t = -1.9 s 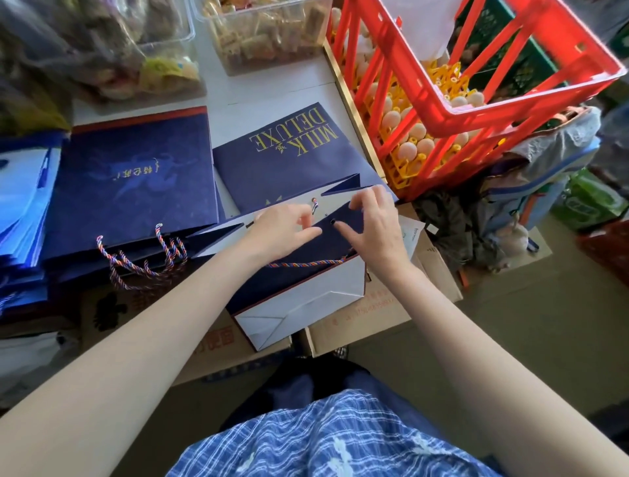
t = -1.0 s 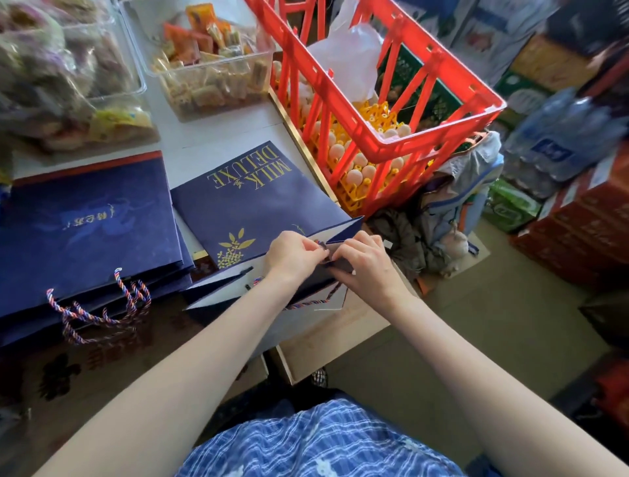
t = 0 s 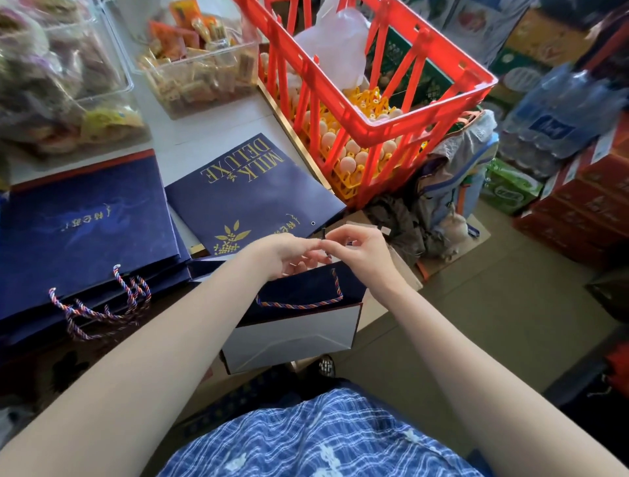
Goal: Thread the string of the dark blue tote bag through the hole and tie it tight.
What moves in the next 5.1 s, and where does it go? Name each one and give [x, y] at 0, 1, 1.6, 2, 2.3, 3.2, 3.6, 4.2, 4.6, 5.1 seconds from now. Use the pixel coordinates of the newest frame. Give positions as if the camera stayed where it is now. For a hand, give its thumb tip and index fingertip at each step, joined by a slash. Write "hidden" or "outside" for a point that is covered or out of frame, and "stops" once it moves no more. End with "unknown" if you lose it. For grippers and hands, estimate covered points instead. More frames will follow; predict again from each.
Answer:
dark blue paper bag with striped rope handles: [290, 303] [286, 293] [285, 294] [286, 297] [287, 295] [289, 290] [286, 297] [285, 268] [292, 274] [285, 274]
left hand: [327, 242]/[327, 262] [326, 245]/[324, 246] [315, 240]/[314, 241] [324, 253]/[326, 254] [327, 249]/[322, 256] [314, 247]/[309, 252] [302, 248]/[298, 251] [320, 243]/[319, 238] [306, 220]/[309, 226] [326, 212]/[325, 228]
right hand: [318, 242]/[322, 244] [332, 239]/[328, 233] [328, 245]/[324, 249] [326, 244]/[319, 246] [321, 254]/[323, 248] [350, 246]/[357, 246] [312, 260]/[316, 265] [324, 228]/[323, 222] [332, 231]/[336, 225] [327, 217]/[331, 224]

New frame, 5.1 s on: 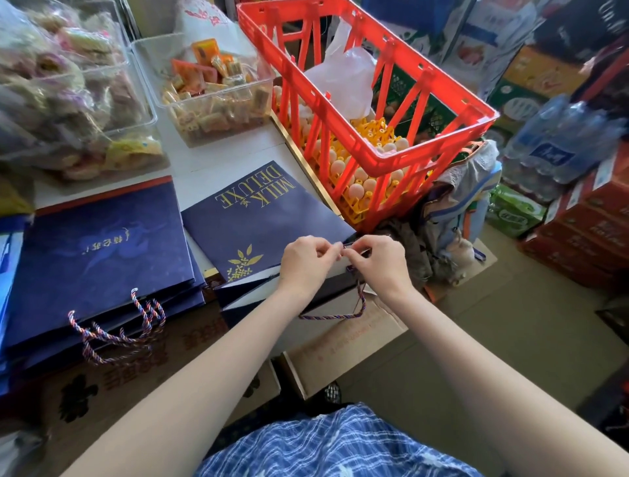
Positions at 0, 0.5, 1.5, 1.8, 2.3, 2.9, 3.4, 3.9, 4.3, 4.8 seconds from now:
dark blue paper bag with striped rope handles: [300, 300] [306, 300] [301, 307] [299, 308] [298, 308] [296, 306] [296, 310] [302, 307] [310, 314] [296, 313]
left hand: [341, 240]/[339, 255] [348, 254]/[333, 258] [340, 262]/[338, 259] [336, 261]/[333, 257] [343, 262]/[328, 244] [345, 265]/[336, 251] [347, 267]/[338, 257] [336, 260]/[331, 265] [347, 271]/[336, 279] [306, 232]/[317, 236]
right hand: [341, 245]/[344, 251] [337, 269]/[339, 266] [348, 260]/[336, 257] [345, 258]/[335, 256] [346, 252]/[343, 251] [341, 272]/[341, 249] [335, 272]/[338, 256] [351, 237]/[362, 225] [346, 262]/[354, 245] [342, 278]/[343, 258]

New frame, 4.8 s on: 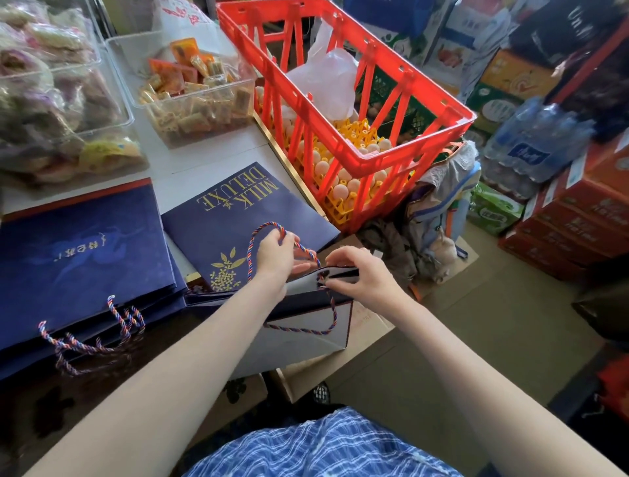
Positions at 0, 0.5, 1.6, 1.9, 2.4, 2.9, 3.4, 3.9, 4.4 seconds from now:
dark blue paper bag with striped rope handles: [280, 317] [278, 315] [267, 316] [279, 317] [277, 317] [279, 317] [277, 316] [277, 314] [282, 309]
left hand: [289, 235]/[300, 239] [241, 268]/[237, 275] [216, 269]/[213, 295] [240, 276]/[229, 280] [242, 266]/[240, 270] [242, 276]/[241, 278] [253, 274]/[250, 280] [241, 259]/[238, 279] [231, 259]/[229, 266]
right hand: [326, 280]/[327, 260] [321, 265]/[320, 260] [232, 273]/[237, 277] [240, 291]/[248, 291] [249, 275]/[246, 275] [256, 276]/[247, 278] [244, 285]/[253, 267] [253, 271]/[259, 256] [257, 286]/[252, 264]

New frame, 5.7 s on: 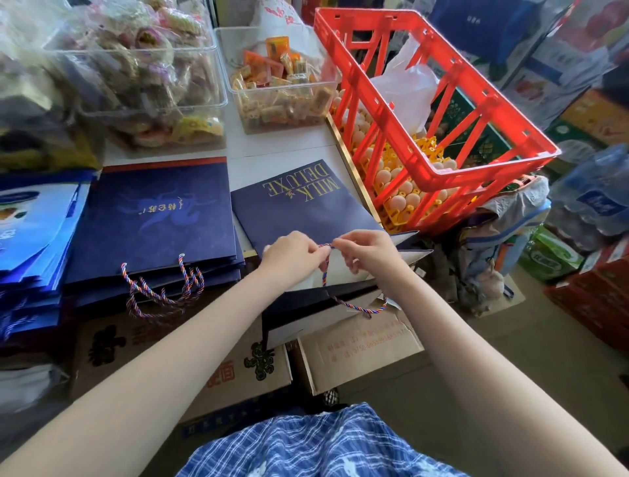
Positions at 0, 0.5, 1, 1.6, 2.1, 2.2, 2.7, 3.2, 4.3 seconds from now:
left hand: [328, 243]/[319, 268] [333, 233]/[329, 257] [331, 248]/[321, 254] [320, 254]/[322, 252] [328, 256]/[323, 256] [329, 255]/[322, 256] [325, 275]/[323, 269] [325, 268]/[325, 263] [316, 257]/[313, 266]
right hand: [333, 242]/[333, 249] [345, 245]/[339, 243] [332, 252]/[330, 250] [331, 255]/[328, 252] [332, 250]/[327, 249] [330, 257]/[321, 252] [328, 276]/[323, 263] [326, 273]/[324, 261] [320, 252]/[323, 242]

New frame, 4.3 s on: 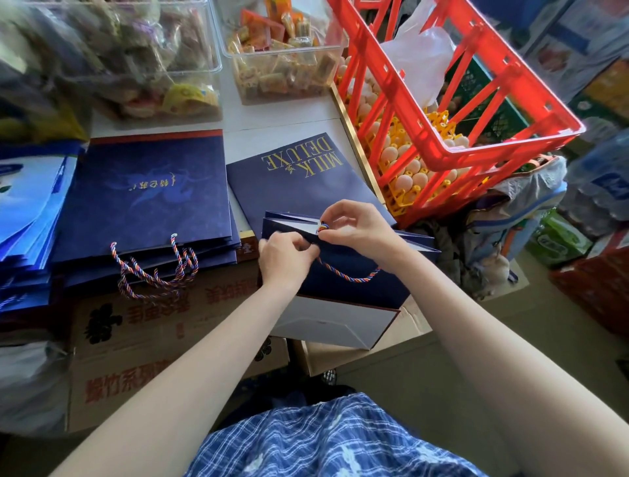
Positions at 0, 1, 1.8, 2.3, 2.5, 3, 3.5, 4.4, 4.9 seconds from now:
dark blue paper bag with striped rope handles: [339, 277] [326, 284] [297, 303] [309, 303] [314, 319] [360, 391] [360, 396] [91, 81] [148, 210]
left hand: [315, 241]/[311, 250] [302, 250]/[305, 260] [269, 264]/[270, 266] [319, 305]/[320, 302] [354, 344]/[343, 350] [333, 346]/[345, 345] [342, 328]/[342, 285] outside [126, 256]/[77, 237]
right hand: [319, 236]/[322, 226] [327, 241]/[328, 246] [295, 251]/[293, 250] [366, 290]/[354, 288] [370, 314]/[363, 321] [331, 388]/[347, 347] [405, 316]/[396, 336] [156, 60]/[164, 15] [188, 254]/[238, 232]

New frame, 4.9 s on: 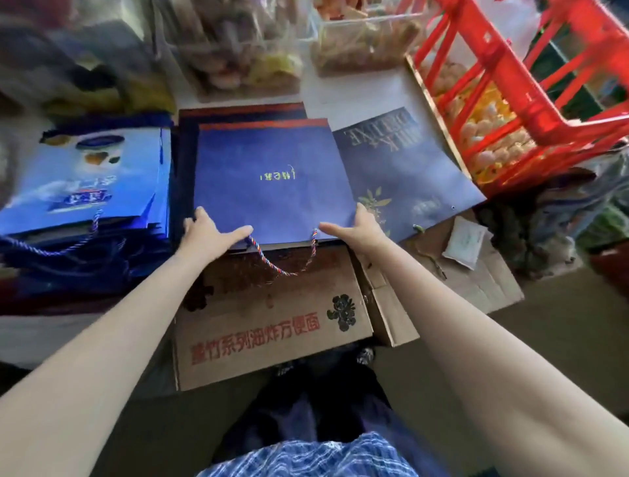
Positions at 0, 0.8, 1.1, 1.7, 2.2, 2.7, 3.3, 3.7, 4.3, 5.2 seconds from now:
dark blue paper bag with striped rope handles: [273, 182] [244, 169] [243, 164] [252, 165] stops
navy Milk Deluxe paper bag with gold strings: [405, 175] [405, 175] [405, 175] [393, 171] [404, 162] [474, 104] [446, 246] [435, 238] [439, 240] [443, 241]
left hand: [250, 227]/[197, 208] [243, 227]/[208, 201] [252, 211]/[233, 188] [405, 244]/[410, 212] [401, 224]/[404, 214] [520, 4]/outside [475, 172]/[478, 170] [423, 201]/[435, 184] [452, 183]/[467, 168] [450, 197]/[441, 198]
right hand: [311, 226]/[344, 206] [288, 215]/[325, 192] [308, 204]/[331, 181] [448, 222]/[460, 212] [495, 203]/[483, 204] outside [515, 201]/[498, 164] [492, 221]/[483, 175] [497, 217]/[485, 201] [547, 160]/[532, 161]

